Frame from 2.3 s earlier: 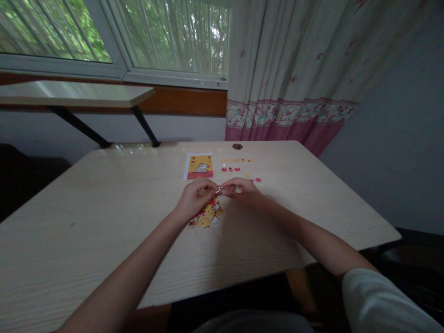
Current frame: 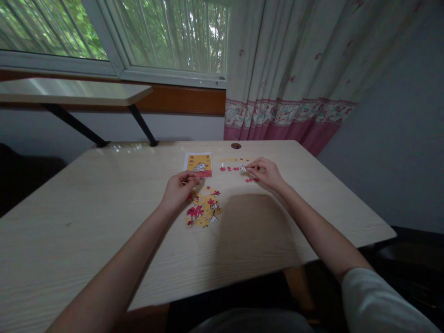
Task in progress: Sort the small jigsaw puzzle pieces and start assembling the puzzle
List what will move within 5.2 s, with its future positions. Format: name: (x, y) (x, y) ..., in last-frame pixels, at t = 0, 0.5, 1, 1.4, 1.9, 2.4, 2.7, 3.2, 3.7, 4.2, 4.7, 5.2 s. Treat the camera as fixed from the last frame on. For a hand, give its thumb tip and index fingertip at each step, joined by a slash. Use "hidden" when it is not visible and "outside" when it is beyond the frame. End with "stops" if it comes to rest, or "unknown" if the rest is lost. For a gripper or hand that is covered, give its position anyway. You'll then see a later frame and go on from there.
white puzzle piece with black markings: (243, 170) (253, 175) hidden hidden hidden hidden hidden hidden (243, 186) stops
red puzzle piece: (248, 180) (248, 180) (249, 181) hidden hidden hidden hidden hidden (239, 193) stops
red puzzle piece: (257, 180) (257, 180) hidden hidden hidden hidden hidden hidden (247, 193) (250, 192) (250, 192) (251, 188)
left hand: (199, 180)/(200, 179) (200, 182)/(201, 181) (201, 182)/(201, 181) (199, 183)/(201, 181) (200, 184)/(202, 181) (200, 184)/(202, 182) (200, 185)/(203, 182) (200, 185)/(203, 183) (199, 186)/(203, 183) (206, 189)/(209, 189) (234, 194)/(233, 194) (239, 195)/(240, 195)
right hand: (248, 170)/(246, 170) (256, 173)/(256, 173) (249, 181)/(247, 171) (240, 192)/(244, 175) (229, 206)/(234, 182) unknown

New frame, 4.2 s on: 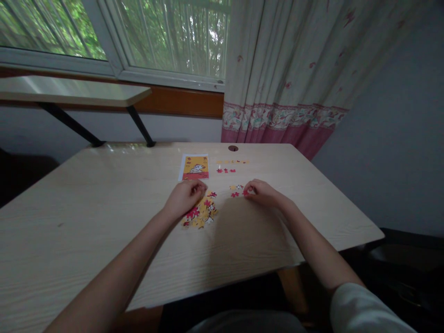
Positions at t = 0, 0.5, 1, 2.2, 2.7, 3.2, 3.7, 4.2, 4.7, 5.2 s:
white puzzle piece with black markings: (239, 188) (239, 188) (239, 188) (239, 188) (239, 188) (239, 188) (246, 198) (244, 192) stops
red puzzle piece: (235, 194) (234, 195) (237, 194) (228, 185) (229, 186) (233, 184) stops
red puzzle piece: (246, 194) (246, 194) (247, 190) (238, 179) (239, 179) (241, 182) (243, 182) stops
plain yellow puzzle piece: (232, 188) (232, 188) hidden (238, 195) (239, 196) (239, 196) (240, 196) (237, 194) stops
left hand: (203, 191)/(206, 191) (230, 196)/(229, 196) (235, 197)/(237, 197) (225, 186)/(226, 187) (225, 189)/(229, 190) (226, 190)/(233, 188) (231, 204)/(241, 204) (230, 196)/(238, 193) (229, 193)/(237, 190) (233, 199)/(240, 198)
right hand: (246, 196)/(244, 193) (246, 196)/(246, 192) (247, 191)/(247, 189) (243, 199)/(238, 199) (241, 188)/(236, 180) (244, 190)/(238, 184) (249, 198)/(248, 195) (247, 188)/(244, 186) (247, 189)/(242, 185) (247, 192)/(244, 190)

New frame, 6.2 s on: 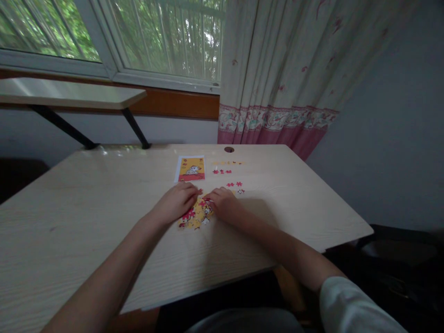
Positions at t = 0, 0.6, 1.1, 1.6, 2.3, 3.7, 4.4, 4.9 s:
red puzzle piece with dark markings: hidden (208, 197) (208, 194) (230, 175) (248, 182) stops
yellow puzzle piece with red spot: hidden hidden hidden hidden hidden (199, 190) (197, 189) (215, 195)
left hand: (195, 196)/(201, 195) (209, 195)/(208, 203) (208, 193)/(205, 196) (201, 188)/(202, 190) (191, 193)/(194, 193) (198, 193)/(197, 190) (196, 193)/(196, 193) (214, 198)/(210, 197)
right hand: (208, 203)/(206, 200) (211, 196)/(206, 195) (212, 194)/(211, 193) (232, 177)/(229, 178) (251, 180)/(251, 181) (248, 179)/(246, 181) (225, 193)/(224, 194) (219, 196)/(217, 194)

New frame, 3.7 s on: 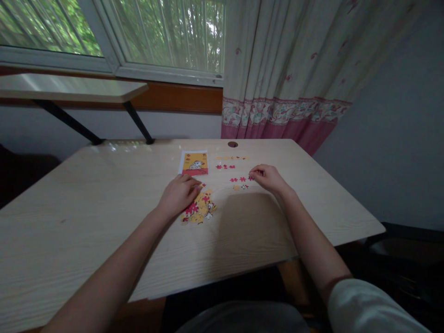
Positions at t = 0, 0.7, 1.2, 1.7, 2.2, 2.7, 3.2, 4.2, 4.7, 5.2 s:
yellow puzzle piece with red spot: (202, 185) (200, 184) (218, 189) (229, 178) (244, 169) (254, 184) (254, 185) (252, 184) (236, 186) (214, 188)
left hand: (201, 187)/(201, 185) (199, 187)/(200, 188) (217, 192)/(214, 192) (199, 180)/(202, 179) (189, 185)/(188, 187) (182, 187)/(187, 189) (180, 189)/(187, 188) (189, 186)/(193, 185) (214, 200)/(214, 203) (213, 187)/(211, 192)
right hand: (252, 174)/(250, 175) (229, 187)/(227, 189) (222, 190)/(221, 189) (233, 177)/(232, 178) (247, 170)/(246, 171) (259, 184)/(257, 186) (259, 185)/(258, 187) (250, 186)/(249, 185) (214, 198)/(214, 192) (215, 192)/(214, 184)

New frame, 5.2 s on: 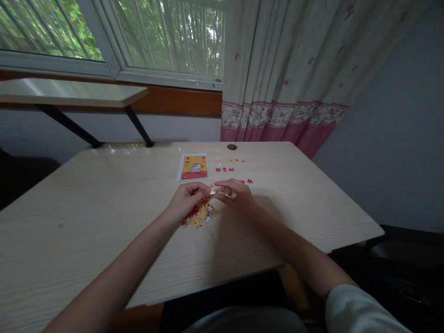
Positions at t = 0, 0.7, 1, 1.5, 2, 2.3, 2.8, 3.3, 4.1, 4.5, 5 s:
yellow puzzle piece with red spot: (213, 191) (215, 190) (216, 190) (238, 165) (250, 160) stops
left hand: (212, 191)/(210, 195) (213, 192)/(213, 193) (213, 191)/(212, 193) (191, 180)/(191, 183) (186, 183)/(186, 188) (186, 184)/(186, 188) (185, 188)/(185, 191) (187, 193)/(184, 194) (186, 194)/(184, 193) (186, 194)/(185, 193) (189, 189)/(189, 190)
right hand: (214, 196)/(213, 187) (217, 194)/(215, 186) (217, 195)/(216, 186) (240, 169)/(239, 165) (253, 162)/(252, 160) (253, 162)/(252, 160) (244, 171)/(241, 168) (225, 197)/(220, 197) (222, 207)/(215, 206) stops

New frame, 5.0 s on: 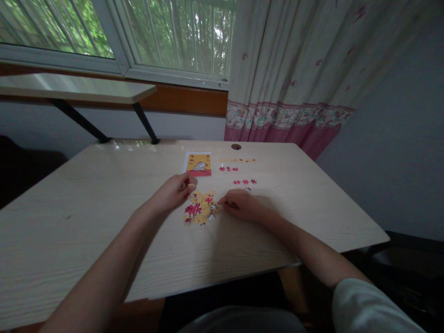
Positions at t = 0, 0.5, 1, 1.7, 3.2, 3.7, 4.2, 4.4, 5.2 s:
yellow puzzle piece with dark outline marking: (191, 186) (212, 187) (223, 190) (233, 182) (262, 160) stops
pinkish-red puzzle piece: hidden hidden hidden hidden hidden hidden (204, 187) (205, 187) (214, 190)
left hand: (194, 187)/(194, 188) (217, 187)/(213, 187) (220, 191)/(215, 191) (210, 187)/(210, 187) (191, 195)/(191, 199) (197, 196)/(198, 197) (205, 192)/(207, 188) (208, 191)/(209, 185) (215, 194)/(215, 186)
right hand: (226, 206)/(220, 206) (223, 199)/(218, 196) (225, 192)/(224, 191) (237, 184)/(236, 184) (264, 160)/(264, 160) (263, 161)/(262, 161) (247, 165)/(245, 165) (232, 177)/(230, 176) (218, 194)/(217, 188)

